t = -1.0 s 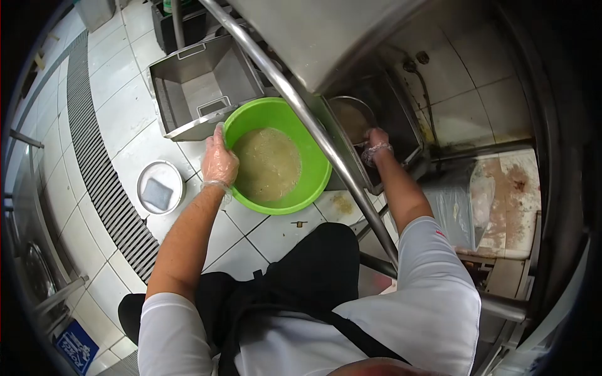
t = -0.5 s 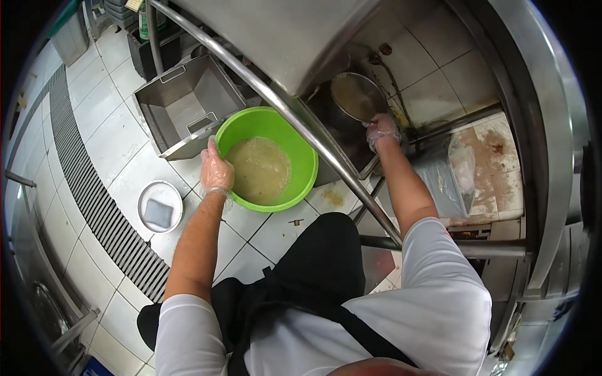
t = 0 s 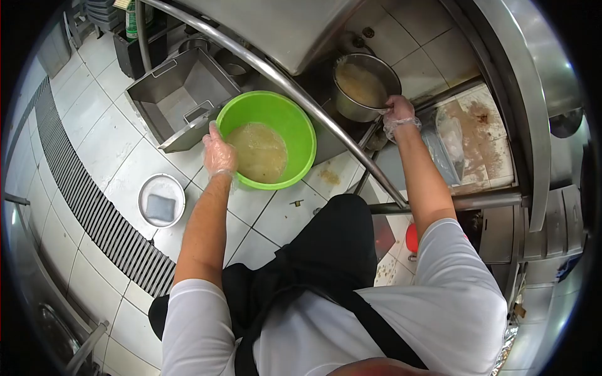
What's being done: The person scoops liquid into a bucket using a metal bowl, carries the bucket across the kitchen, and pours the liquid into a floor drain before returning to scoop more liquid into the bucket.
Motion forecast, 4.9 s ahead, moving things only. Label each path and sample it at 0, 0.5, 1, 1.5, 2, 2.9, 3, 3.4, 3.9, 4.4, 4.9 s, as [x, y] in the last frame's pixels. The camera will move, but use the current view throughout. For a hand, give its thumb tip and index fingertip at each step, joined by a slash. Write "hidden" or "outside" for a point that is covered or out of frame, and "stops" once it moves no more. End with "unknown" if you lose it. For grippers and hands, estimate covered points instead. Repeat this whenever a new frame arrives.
metal bowl: [366, 86] [363, 96] [358, 100] [340, 104] [333, 103] [328, 93] [320, 88] [327, 104] [318, 104] [325, 96] [358, 81]
right hand: [388, 102]/[388, 101] [390, 109]/[390, 104] [390, 97]/[390, 97] [371, 94]/[373, 94] [364, 91]/[367, 88] [337, 86]/[336, 87] [332, 93]/[331, 94] [332, 113]/[331, 114] [332, 113]/[331, 112] [344, 105]/[344, 106] [380, 96]/[381, 93]

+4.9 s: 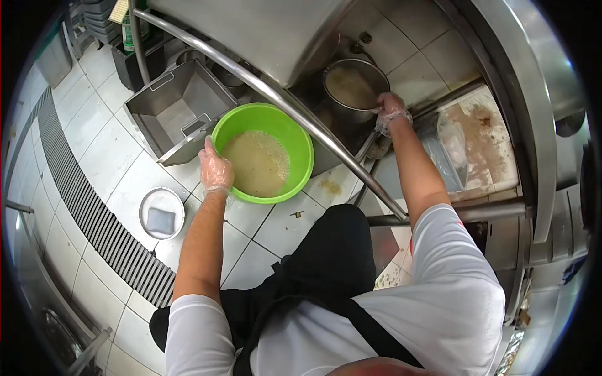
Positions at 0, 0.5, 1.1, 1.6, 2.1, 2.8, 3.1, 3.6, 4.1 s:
metal bowl: [356, 89] [358, 97] [347, 99] [334, 107] [332, 109] [336, 102] [320, 105] [323, 110] [311, 109]
right hand: [378, 104]/[380, 100] [390, 102]/[388, 97] [382, 92]/[383, 93] [367, 96]/[369, 94] [367, 100]/[367, 98] [352, 99]/[354, 98] [336, 107]/[338, 108] [330, 109]/[333, 109] [314, 109]/[317, 111]

